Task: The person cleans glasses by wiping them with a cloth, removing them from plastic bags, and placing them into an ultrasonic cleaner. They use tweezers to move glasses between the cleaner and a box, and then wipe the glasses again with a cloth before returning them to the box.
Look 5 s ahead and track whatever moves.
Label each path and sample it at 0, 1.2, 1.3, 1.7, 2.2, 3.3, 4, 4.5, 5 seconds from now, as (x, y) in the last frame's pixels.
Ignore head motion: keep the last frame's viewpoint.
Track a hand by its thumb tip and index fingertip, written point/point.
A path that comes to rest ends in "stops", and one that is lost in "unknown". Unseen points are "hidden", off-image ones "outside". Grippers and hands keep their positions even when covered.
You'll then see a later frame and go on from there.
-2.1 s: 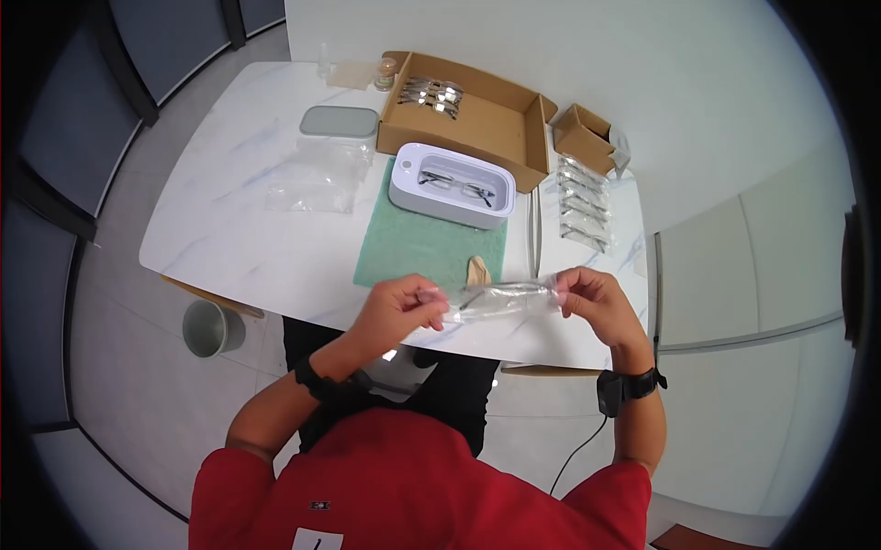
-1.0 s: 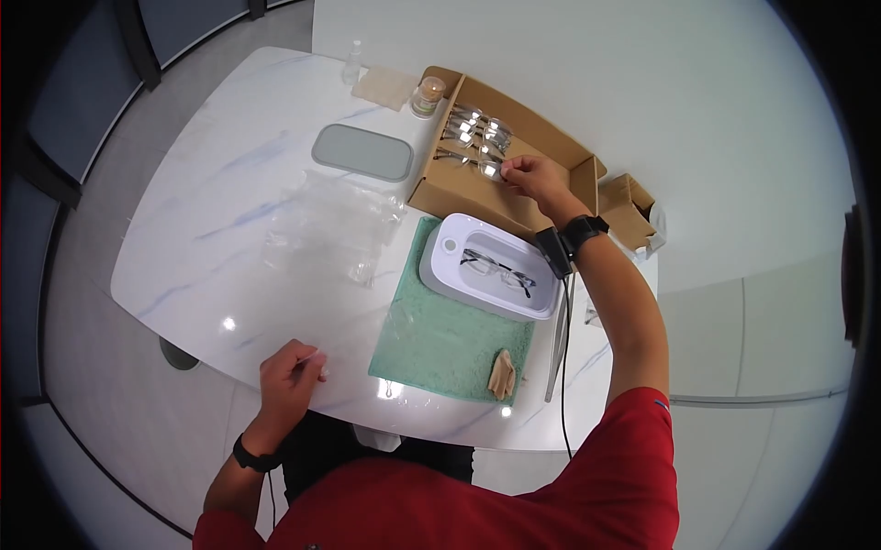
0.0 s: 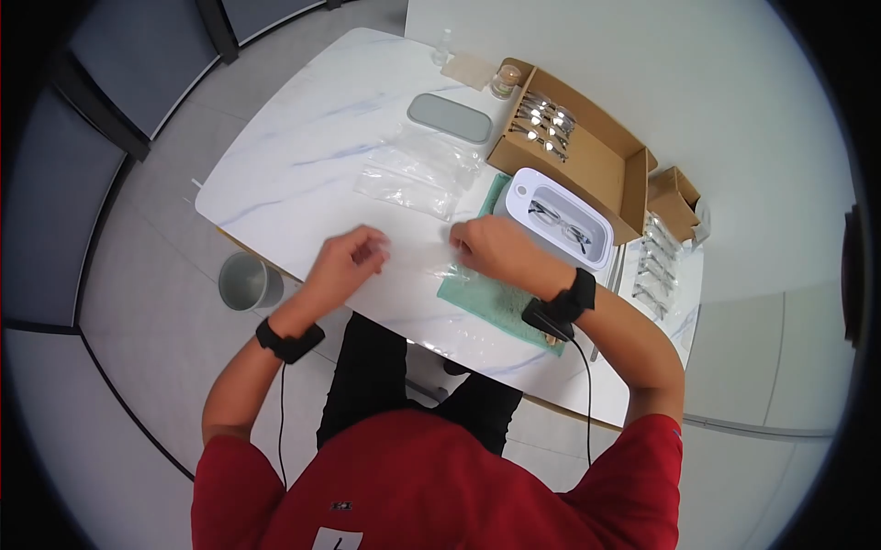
clear plastic sleeve: (423, 258) (408, 198) stops
thin dark-framed glasses: (650, 301) (650, 301) (650, 301) (653, 299) (674, 345) (555, 389) (559, 377) (581, 370) (669, 240)
clear plastic sleeve: (650, 304) (650, 304) (651, 303) (657, 305) (684, 358) (556, 397) (561, 384) (562, 372) (467, 274)
left hand: (386, 256)/(382, 245) (354, 300)/(358, 284) (361, 309)/(366, 298) (413, 342)/(421, 332) (549, 394)/(556, 325) (538, 397)/(545, 387) (520, 383)/(535, 361) (507, 360)/(511, 360) (407, 276)/(414, 277)
right hand: (466, 257)/(463, 248) (675, 314)/(678, 320) (671, 315)/(672, 319) (681, 315)/(680, 317) (708, 357)/(711, 357) (598, 400)/(594, 390) (608, 399)/(607, 392) (629, 386)/(629, 382) (703, 261)/(699, 262)

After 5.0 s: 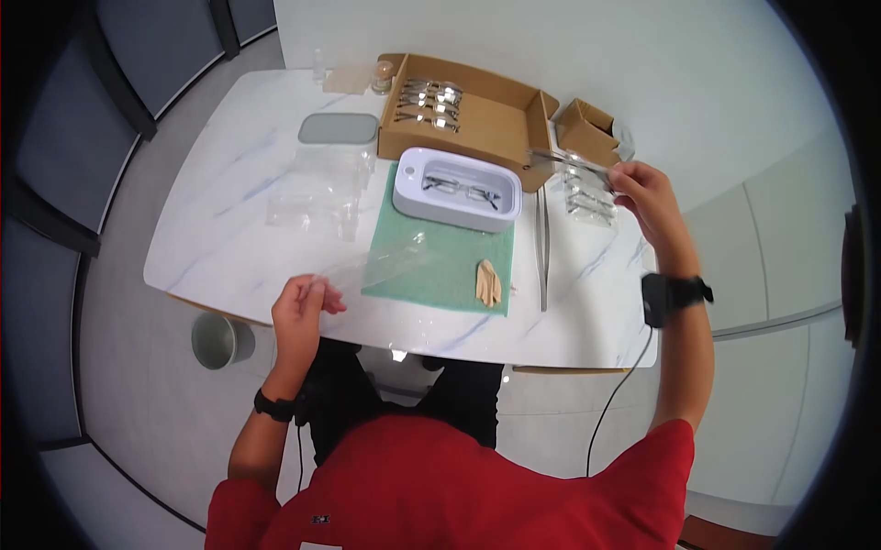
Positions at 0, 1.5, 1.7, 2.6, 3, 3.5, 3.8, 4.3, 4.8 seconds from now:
thin dark-framed glasses: (570, 165) (495, 100) stops
clear plastic sleeve: (377, 265) (378, 281) (371, 274) (310, 196) (322, 186) stops
glasses in clear plastic sleeve: (589, 212) (589, 212) (589, 212) (589, 212) (589, 212) (589, 212) (589, 212) (586, 212) (639, 224)
left hand: (317, 283)/(324, 282) (317, 295)/(319, 287) (318, 292)/(319, 285) (262, 191)/(267, 200) (274, 180)/(277, 186) (279, 183)/(269, 187) (268, 177)/(260, 162) (272, 258)/(275, 258) (418, 305)/(427, 287)
right hand: (613, 172)/(611, 176) (516, 101)/(518, 103) (511, 94)/(515, 91) (639, 214)/(636, 216) (627, 260)/(625, 262) (634, 273)/(632, 273) (637, 245)/(638, 244) (617, 223)/(623, 222) (665, 213)/(665, 202)

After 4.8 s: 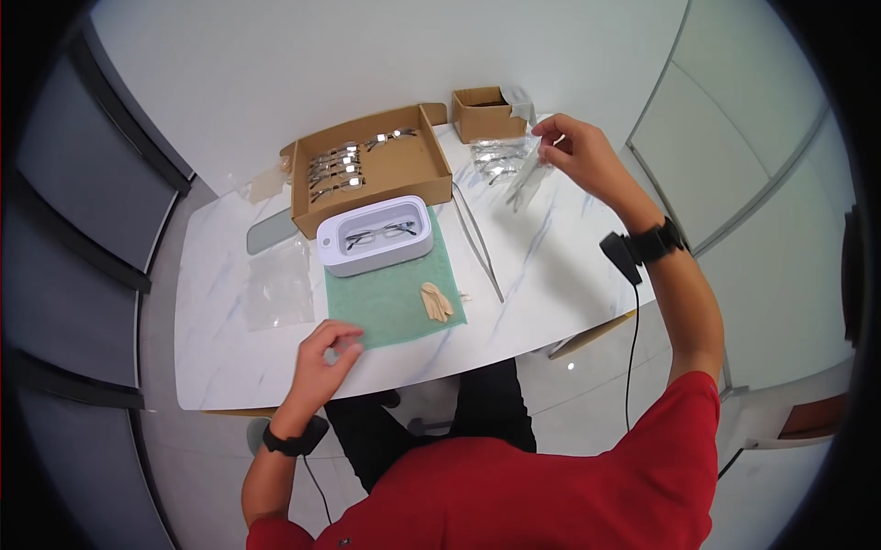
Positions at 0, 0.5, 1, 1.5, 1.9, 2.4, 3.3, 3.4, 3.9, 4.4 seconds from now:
glasses in clear plastic sleeve: (526, 176) (437, 318) (417, 323) (417, 325) (416, 323) (425, 330) (424, 339) stops
left hand: (357, 348)/(357, 331) (421, 361)/(434, 328) (405, 361)/(408, 336) (409, 361)/(410, 338) (398, 356)/(398, 334) (403, 364)/(406, 342) (406, 364)/(409, 344) (407, 365)/(408, 345) stops
right hand: (544, 149)/(541, 138) (435, 271)/(424, 256) (429, 283)/(425, 276) (440, 300)/(433, 291) (431, 278)/(428, 284) (448, 300)/(435, 298) (454, 316)/(440, 309) stops

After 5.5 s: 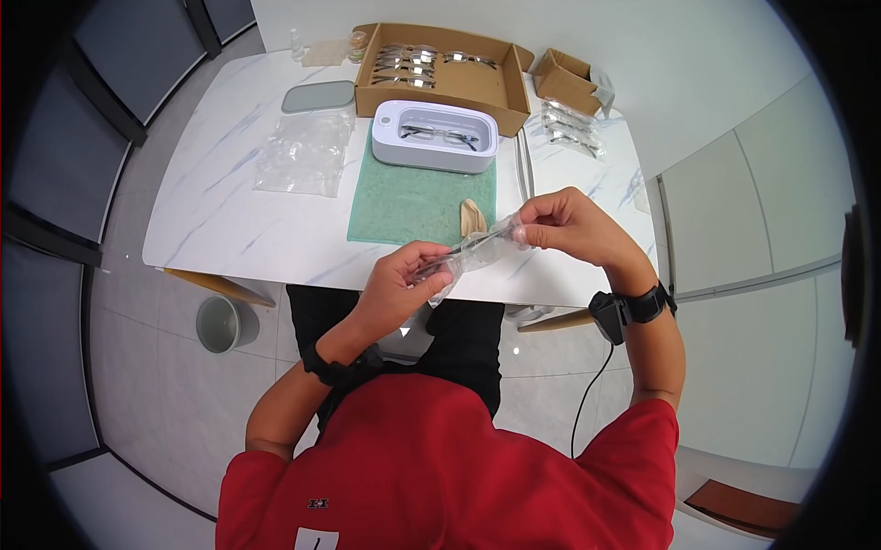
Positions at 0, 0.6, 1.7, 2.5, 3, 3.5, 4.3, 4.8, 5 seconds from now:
glasses in clear plastic sleeve: (472, 252) (470, 250) (465, 249) (465, 251) (462, 251) (459, 250) (451, 244) (448, 239) (447, 237)
right hand: (516, 236)/(514, 236) (513, 236)/(513, 240) (507, 232)/(507, 236) (504, 238)/(504, 241) (501, 237)/(499, 239) (497, 233)/(495, 240) (485, 227)/(483, 233) (479, 221)/(476, 228) (477, 219)/(474, 227)

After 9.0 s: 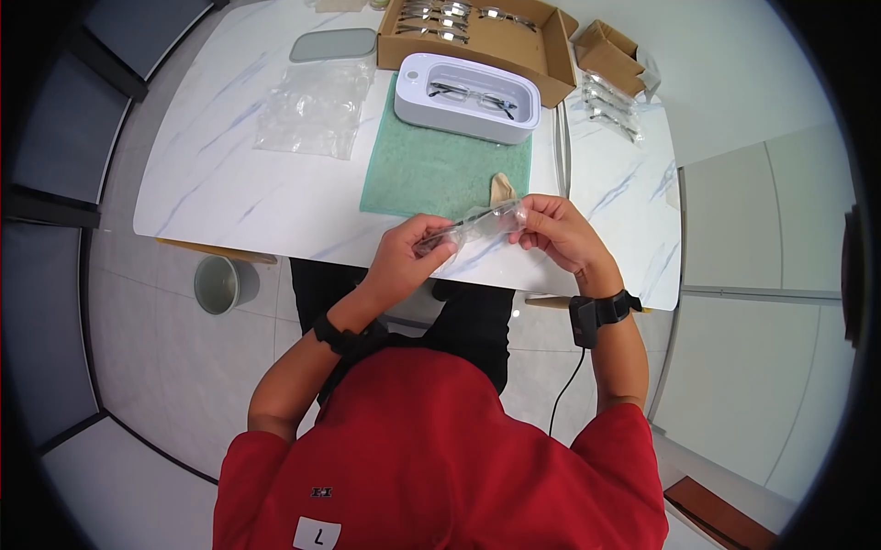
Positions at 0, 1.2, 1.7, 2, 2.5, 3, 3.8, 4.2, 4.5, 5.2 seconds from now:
right hand: (519, 212)/(509, 218) (521, 209)/(508, 216) (520, 208)/(508, 217) (521, 209)/(508, 217) (521, 215)/(509, 220) (522, 212)/(516, 220) (518, 215)/(515, 211) (526, 218)/(522, 214) (547, 203)/(539, 200) (546, 205)/(543, 199)

